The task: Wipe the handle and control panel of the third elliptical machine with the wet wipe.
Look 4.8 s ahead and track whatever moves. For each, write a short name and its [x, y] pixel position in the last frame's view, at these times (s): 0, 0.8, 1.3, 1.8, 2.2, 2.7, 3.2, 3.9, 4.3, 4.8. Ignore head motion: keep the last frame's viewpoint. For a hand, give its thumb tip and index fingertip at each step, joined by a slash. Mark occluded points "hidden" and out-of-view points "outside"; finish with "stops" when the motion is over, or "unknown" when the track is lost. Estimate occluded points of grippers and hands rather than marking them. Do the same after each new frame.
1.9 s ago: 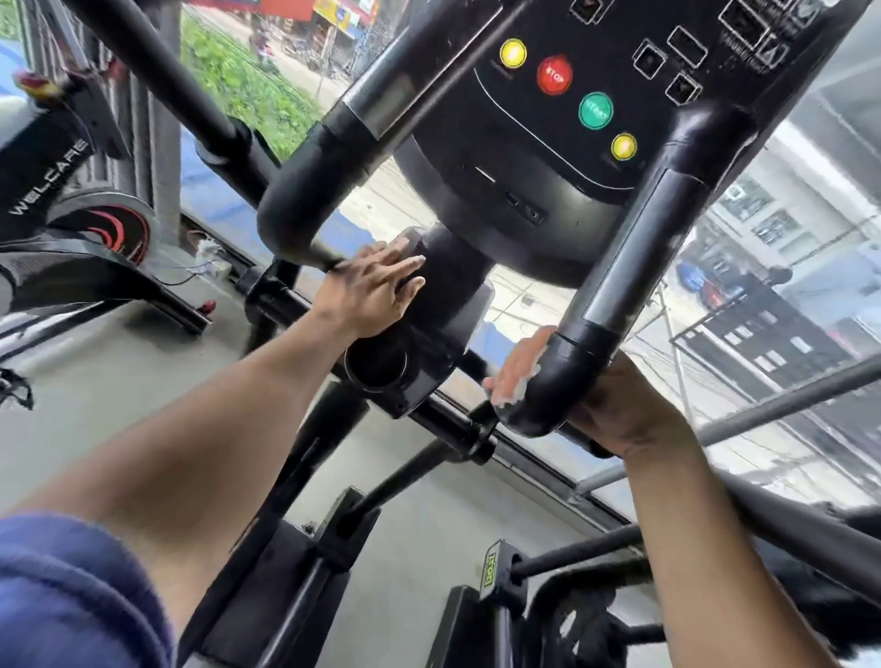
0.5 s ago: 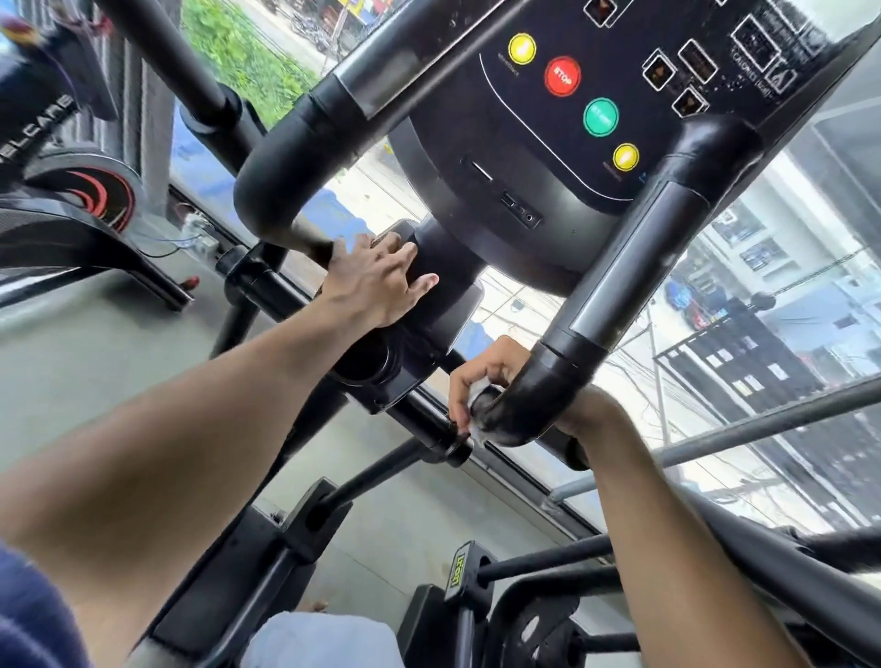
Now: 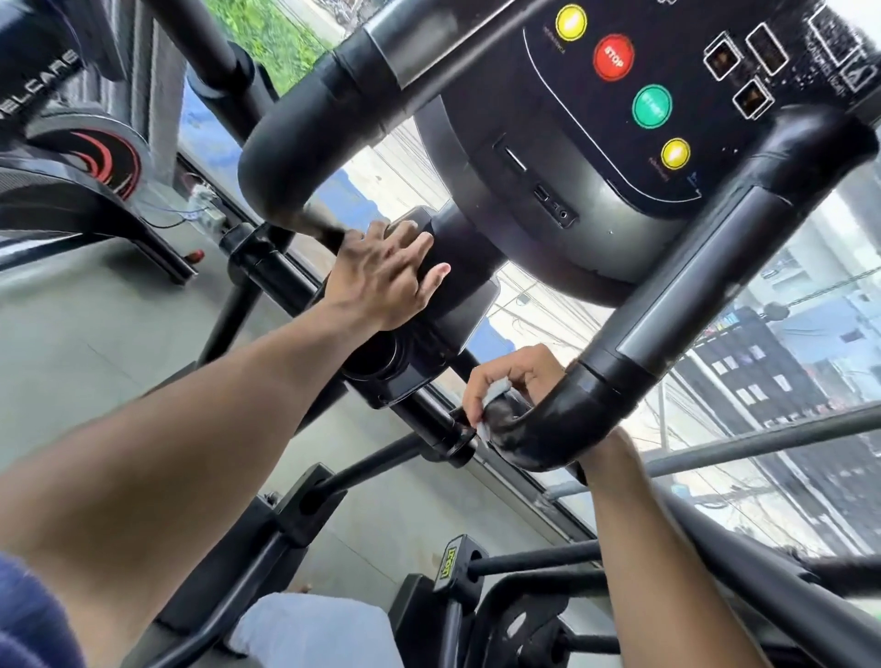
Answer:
white wet wipe: [483, 432] [467, 359] hidden hidden hidden [508, 424] [538, 396] [544, 387] [408, 347] [473, 293]
left hand: [439, 264]/[412, 246] [435, 262]/[411, 248] [435, 263]/[410, 253] [437, 262]/[414, 250] [440, 265]/[413, 252] [417, 275]/[419, 231] [419, 322]/[426, 271] [366, 314]/[397, 272] [345, 301]/[373, 246] [352, 308]/[383, 244]
right hand: [483, 407]/[474, 411] [470, 362]/[481, 365] unknown

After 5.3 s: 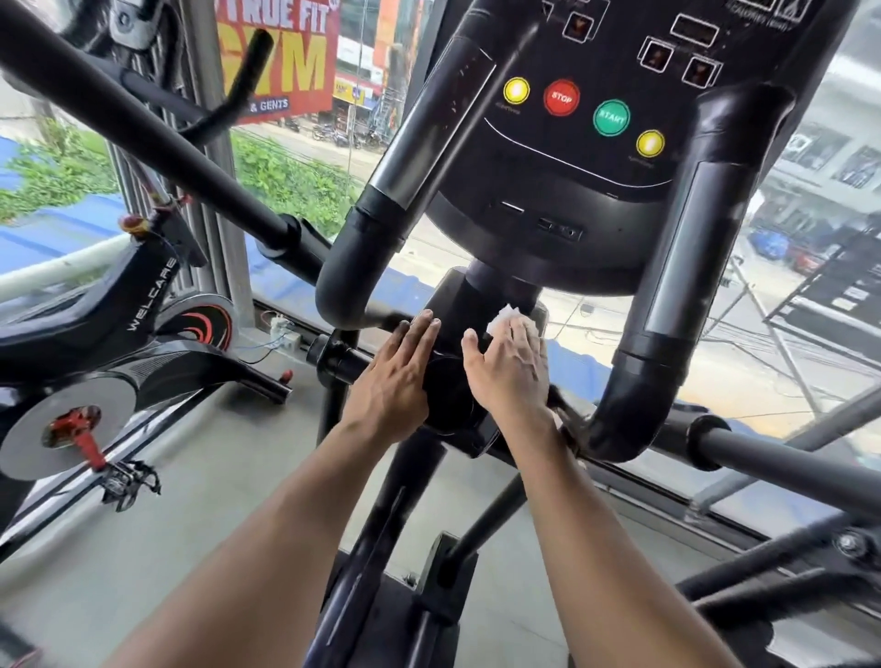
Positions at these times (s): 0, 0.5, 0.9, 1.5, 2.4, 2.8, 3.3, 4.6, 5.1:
white wet wipe: [509, 322] [513, 343] [511, 345] [457, 277] [490, 337] [458, 279] [466, 291] [516, 358] [486, 403]
left hand: [405, 388]/[429, 318] [453, 340]/[477, 304] [444, 194]/[478, 61] [439, 193]/[467, 76] [432, 185]/[454, 72] [432, 185]/[452, 70] [428, 184]/[447, 74] [428, 180]/[445, 66] [429, 176]/[439, 67]
right hand: [475, 336]/[516, 314] [465, 380]/[509, 338] [468, 381]/[508, 345] [405, 291]/[457, 274] [425, 361]/[475, 336] [423, 297]/[450, 280] [427, 315]/[459, 304] [502, 399]/[512, 354] [514, 442]/[484, 416]

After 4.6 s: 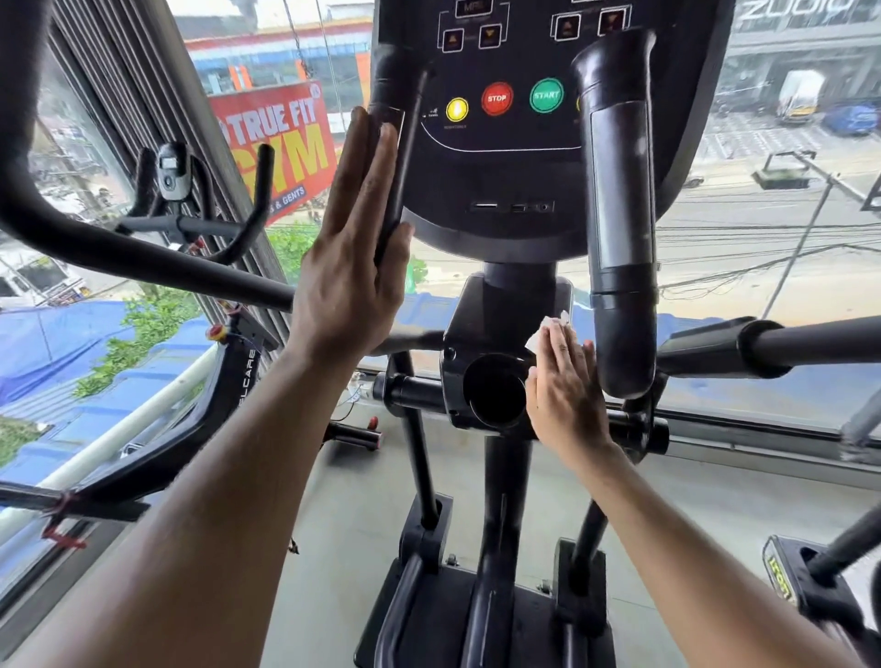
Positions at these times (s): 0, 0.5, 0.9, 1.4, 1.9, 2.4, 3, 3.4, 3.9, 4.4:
white wet wipe: [548, 335] [533, 385] [527, 399] [461, 328] [450, 395] [512, 380] [456, 384] [475, 367] [470, 380] hidden
right hand: [546, 376]/[543, 332] [573, 414]/[534, 397] [571, 438]/[532, 404] [468, 393]/[451, 336] [492, 431]/[458, 392] [515, 423]/[521, 372] [425, 416]/[459, 381] [476, 367]/[494, 358] [485, 377]/[482, 390] [510, 371]/[519, 385]

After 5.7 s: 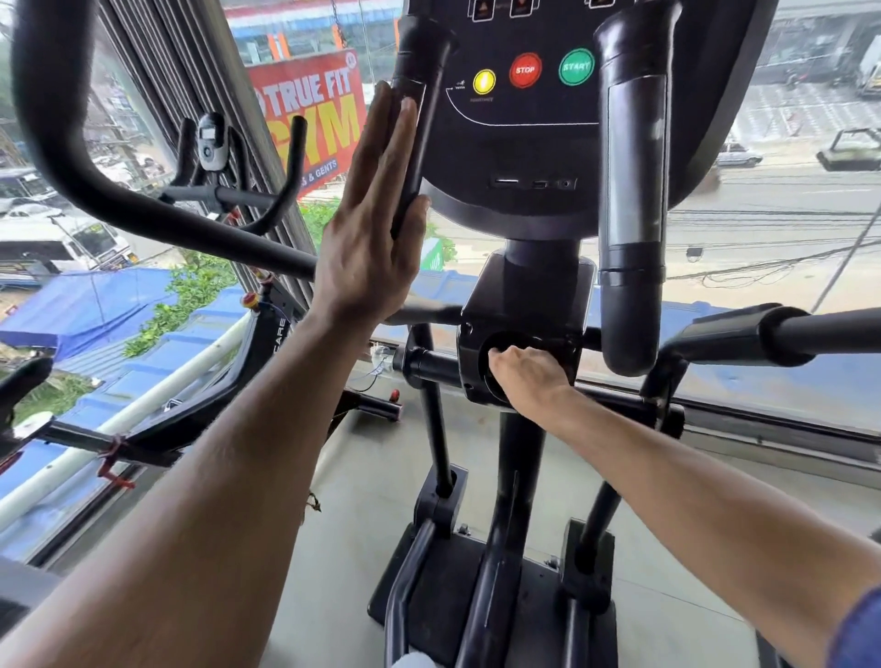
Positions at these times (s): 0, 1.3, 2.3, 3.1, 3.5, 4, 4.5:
white wet wipe: hidden [460, 355] [487, 308] [440, 131] [422, 75] [439, 72] outside
left hand: [404, 186]/[384, 109] [404, 181]/[381, 101] [415, 208]/[404, 93] [138, 82]/outside [143, 71]/outside [407, 233]/[363, 177] [410, 237]/[368, 183]
right hand: [526, 379]/[506, 368] [492, 375]/[476, 383] [488, 311]/[477, 291] [464, 132]/[460, 101] [439, 105]/[430, 92] [459, 94]/[446, 83] [387, 30]/[381, 43]

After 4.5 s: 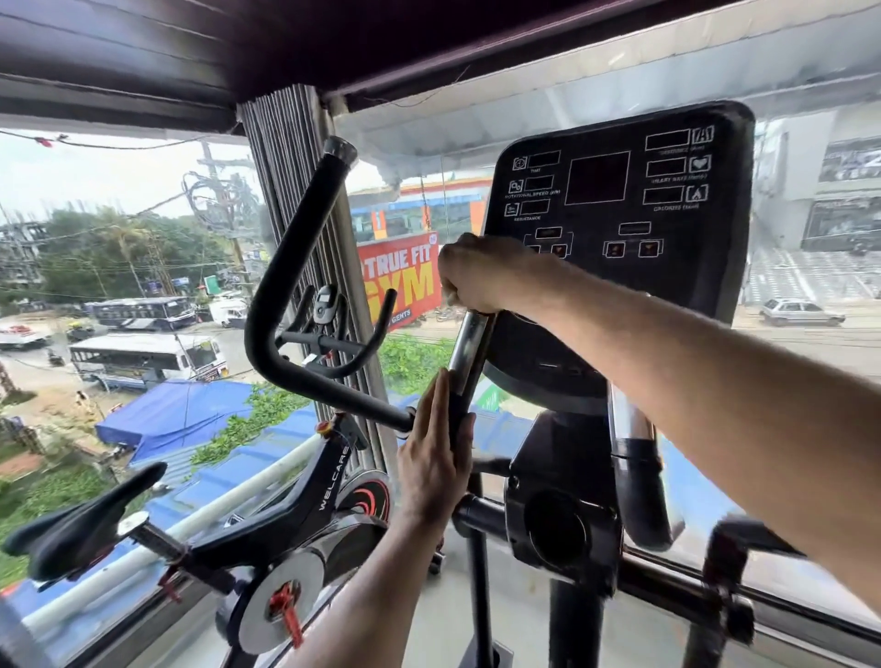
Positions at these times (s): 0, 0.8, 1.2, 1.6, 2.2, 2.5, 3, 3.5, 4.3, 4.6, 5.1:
white wet wipe: [443, 256] [507, 310] [500, 321] [493, 347] [490, 333] [463, 403] [467, 413] [471, 362] hidden hidden [444, 423]
left hand: [470, 411]/[444, 370] [466, 410]/[443, 371] [465, 410]/[444, 374] [465, 409]/[443, 374] [465, 415]/[440, 378] [463, 430]/[436, 389] [458, 452]/[426, 404] [448, 463]/[426, 410] [449, 465]/[424, 418] [452, 463]/[426, 418] [420, 462]/[425, 414]
right hand: [467, 289]/[463, 297] [498, 307]/[486, 301] [496, 323]/[482, 314] [490, 338]/[486, 325] [494, 340]/[501, 322] [465, 401]/[477, 397] [463, 402]/[475, 403] [480, 361]/[470, 351] [476, 348]/[473, 346] [463, 366]/[461, 369] [461, 428]/[441, 411]

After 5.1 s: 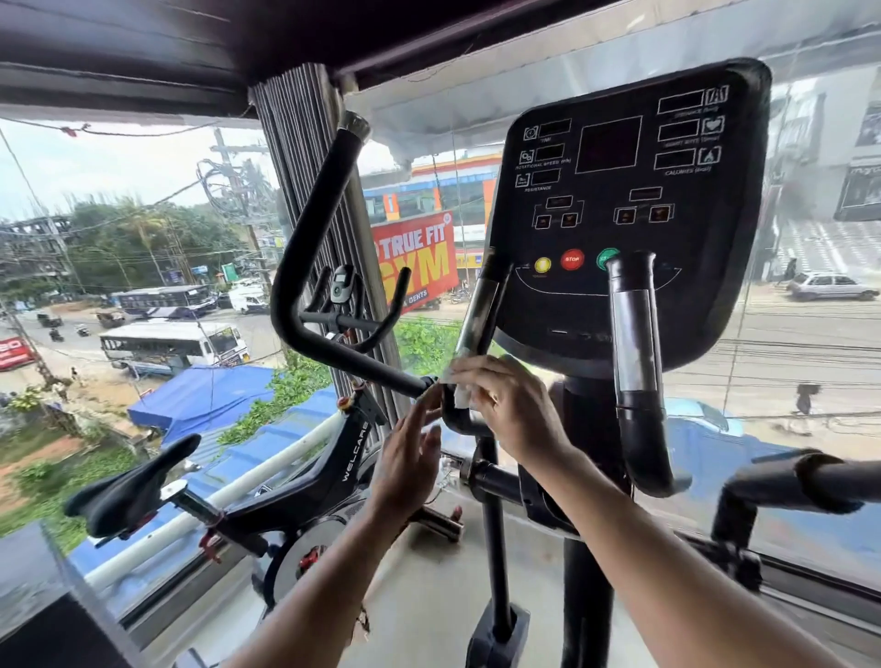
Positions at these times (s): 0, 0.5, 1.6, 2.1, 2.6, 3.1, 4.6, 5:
white wet wipe: [458, 384] [496, 381] [473, 421] [468, 396] [464, 419] [466, 421] [496, 414] [515, 416]
left hand: [436, 421]/[440, 377] [504, 306]/[519, 267] [495, 305]/[514, 265] [493, 306]/[513, 265] [494, 310]/[506, 268] [495, 303]/[505, 259] [491, 305]/[498, 264] [492, 308]/[500, 268]
right hand: [474, 389]/[455, 373] [500, 373]/[502, 365] [473, 416]/[471, 409] [468, 388]/[476, 382] [471, 410]/[473, 402] [472, 434]/[472, 425] [495, 450]/[498, 410] [485, 461]/[514, 415]

